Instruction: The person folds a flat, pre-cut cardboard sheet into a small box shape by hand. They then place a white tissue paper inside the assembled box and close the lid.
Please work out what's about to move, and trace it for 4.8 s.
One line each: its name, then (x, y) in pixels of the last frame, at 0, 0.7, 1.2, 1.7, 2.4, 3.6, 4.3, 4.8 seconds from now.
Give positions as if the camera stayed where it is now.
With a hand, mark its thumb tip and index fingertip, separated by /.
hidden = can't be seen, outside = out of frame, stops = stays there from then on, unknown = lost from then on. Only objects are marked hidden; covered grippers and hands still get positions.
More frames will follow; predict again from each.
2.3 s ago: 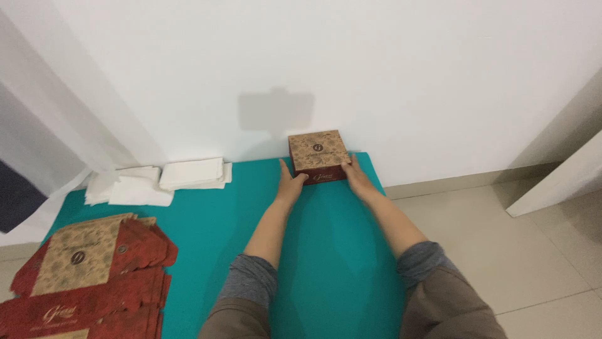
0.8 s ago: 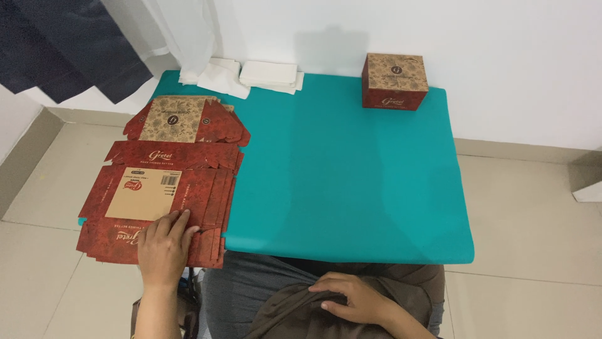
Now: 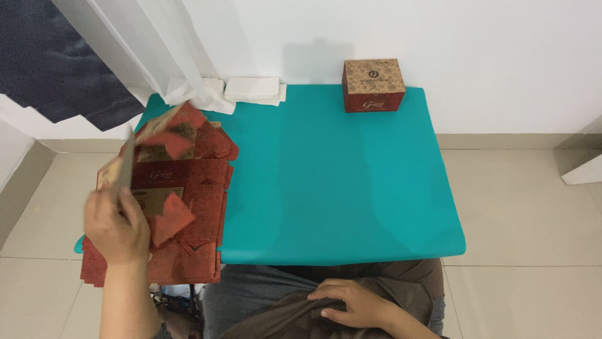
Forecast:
pre-cut cardboard sheet, red outside and brown inside: (136, 169) (307, 181) (312, 175) stops
left hand: (121, 190)/(115, 187) (249, 186)/(235, 183) (246, 213)/(222, 197) (327, 257)/(334, 239) (336, 264)/(335, 231) (312, 262)/(313, 243) (263, 265)/(253, 248) (295, 274)/(298, 239)
right hand: (321, 311)/(307, 299) (357, 267)/(376, 233) (362, 247)/(366, 221) (369, 234)/(369, 217) (340, 265)/(339, 237) (332, 246)/(337, 218) (330, 261)/(340, 226) (320, 271)/(323, 235)

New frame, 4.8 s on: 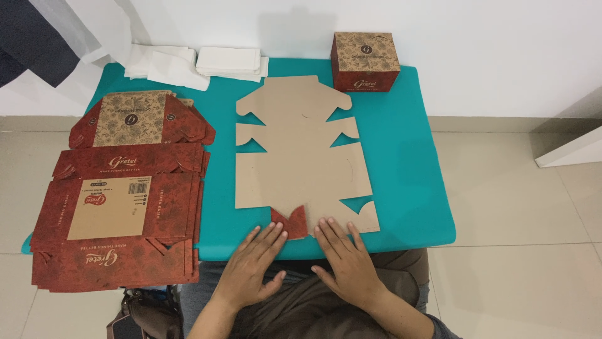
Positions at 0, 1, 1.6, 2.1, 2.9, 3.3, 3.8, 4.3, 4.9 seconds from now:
left hand: (284, 270)/(288, 234) (295, 277)/(301, 254) (318, 258)/(308, 224) (328, 236)/(317, 197) (327, 234)/(316, 199) (283, 221)/(267, 193) (259, 220)/(242, 188) (281, 225)/(282, 191) (289, 175)/(279, 146)
right hand: (311, 266)/(314, 228) (331, 250)/(334, 225) (359, 213)/(367, 184) (334, 238)/(323, 199) (325, 237)/(323, 192) (322, 230)/(327, 197) (317, 232)/(331, 202) (282, 247)/(289, 208) (285, 250)/(292, 209)

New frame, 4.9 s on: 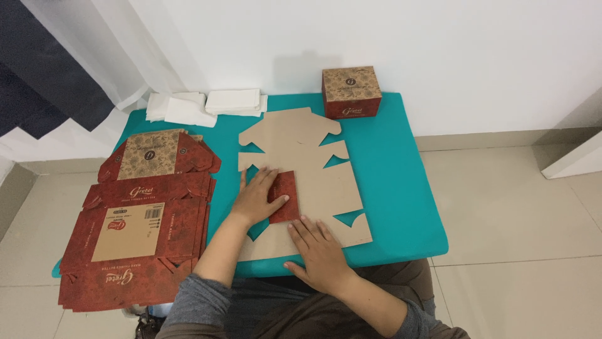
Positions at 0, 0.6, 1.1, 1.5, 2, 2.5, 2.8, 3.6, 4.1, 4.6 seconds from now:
pre-cut cardboard sheet, red outside and brown inside: (298, 183) (295, 185) (296, 201) (292, 199) (292, 201) (290, 199) (287, 198) (301, 208) (298, 194) (295, 194)
left hand: (287, 196)/(277, 171) (269, 221)/(273, 215) (323, 273)/(328, 255) (323, 267)/(325, 240) (321, 265)/(323, 240) (313, 256)/(314, 235) (254, 231)/(252, 217) (276, 263)/(268, 233) (283, 242)/(284, 216) (326, 248)/(318, 209)
right hand: (284, 265)/(289, 226) (351, 238)/(350, 229) (365, 218)/(357, 196) (334, 263)/(331, 225) (338, 212)/(343, 178) (325, 270)/(319, 237) (331, 260)/(318, 247) (353, 165)/(343, 157) (355, 202)/(358, 174) (329, 241)/(323, 210)

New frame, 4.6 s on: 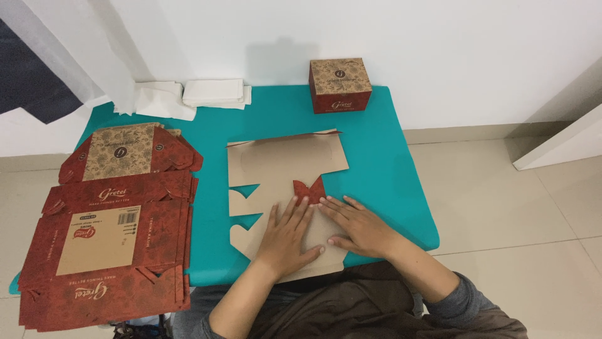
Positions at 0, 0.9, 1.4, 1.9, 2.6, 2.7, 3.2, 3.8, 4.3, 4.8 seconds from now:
pre-cut cardboard sheet, red outside and brown inside: (289, 192) (287, 193) (286, 185) (285, 184) (286, 184) (286, 184) stops
left hand: (323, 248)/(313, 207) (317, 277)/(310, 238) (316, 262)/(308, 225) (316, 264)/(314, 230) (310, 262)/(309, 244) (308, 262)/(307, 249) (286, 253)/(290, 247) (278, 276)/(282, 251) (246, 270)/(243, 251) (244, 260)/(246, 253)
right hand: (326, 241)/(318, 208) (331, 249)/(323, 207) (345, 230)/(354, 197) (332, 278)/(325, 241) (328, 284)/(322, 245) (329, 280)/(323, 244) (333, 272)/(336, 239) (309, 284)/(311, 247) (328, 271)/(332, 239) (324, 269)/(326, 235)

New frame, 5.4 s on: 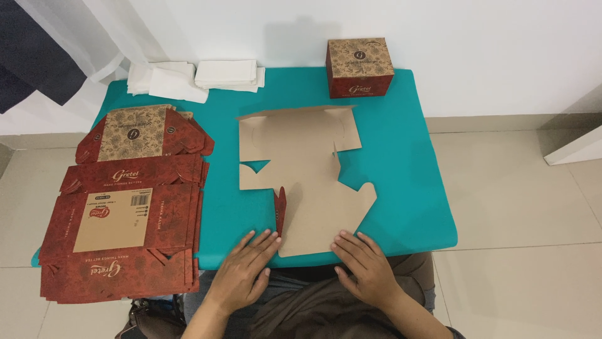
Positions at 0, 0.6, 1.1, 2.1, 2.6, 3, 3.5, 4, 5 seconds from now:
pre-cut cardboard sheet, red outside and brown inside: (301, 169) (303, 170) (304, 171) (305, 170) (305, 170) (304, 172) (297, 173) (306, 188) (286, 184)
left hand: (268, 267)/(280, 239) (277, 239)/(284, 211) (283, 243)/(285, 213) (272, 208)/(280, 189) (277, 182)/(279, 162) (264, 202)/(276, 188) (275, 243)/(255, 212) (225, 204)/(226, 175) (279, 207)/(271, 186)
right hand: (336, 267)/(330, 246) (336, 266)/(330, 246) (337, 265)/(331, 246) (337, 266)/(331, 247) (336, 266)/(330, 246) (336, 265)/(331, 245) (339, 258)/(339, 234) (391, 201)/(409, 171) (310, 303)/(300, 267)

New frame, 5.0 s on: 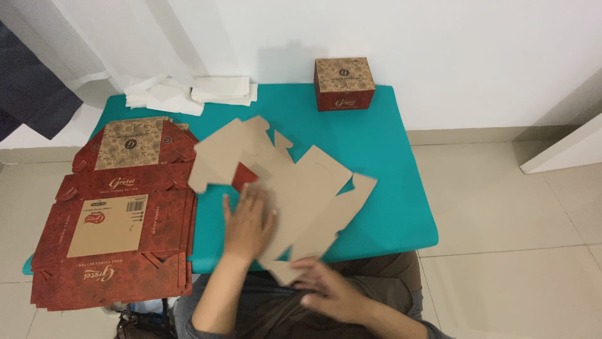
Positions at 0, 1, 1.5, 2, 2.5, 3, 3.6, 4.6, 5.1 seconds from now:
pre-cut cardboard sheet, red outside and brown inside: (280, 189) (284, 190) (292, 187) stops
left hand: (274, 213)/(266, 192) (258, 232)/(243, 198) (278, 236)/(278, 206) (286, 242)/(293, 222) (268, 233)/(256, 201) (277, 235)/(265, 210) (324, 234)/(313, 213) (310, 234)/(309, 204) (309, 235)/(313, 206)
right hand: (303, 301)/(294, 268) (362, 230)/(361, 226) (342, 218)/(338, 198) (318, 257)/(309, 226) (337, 225)/(342, 192) (331, 277)/(334, 251) (324, 258)/(320, 257) (325, 246)/(325, 251) (322, 225)/(316, 222)

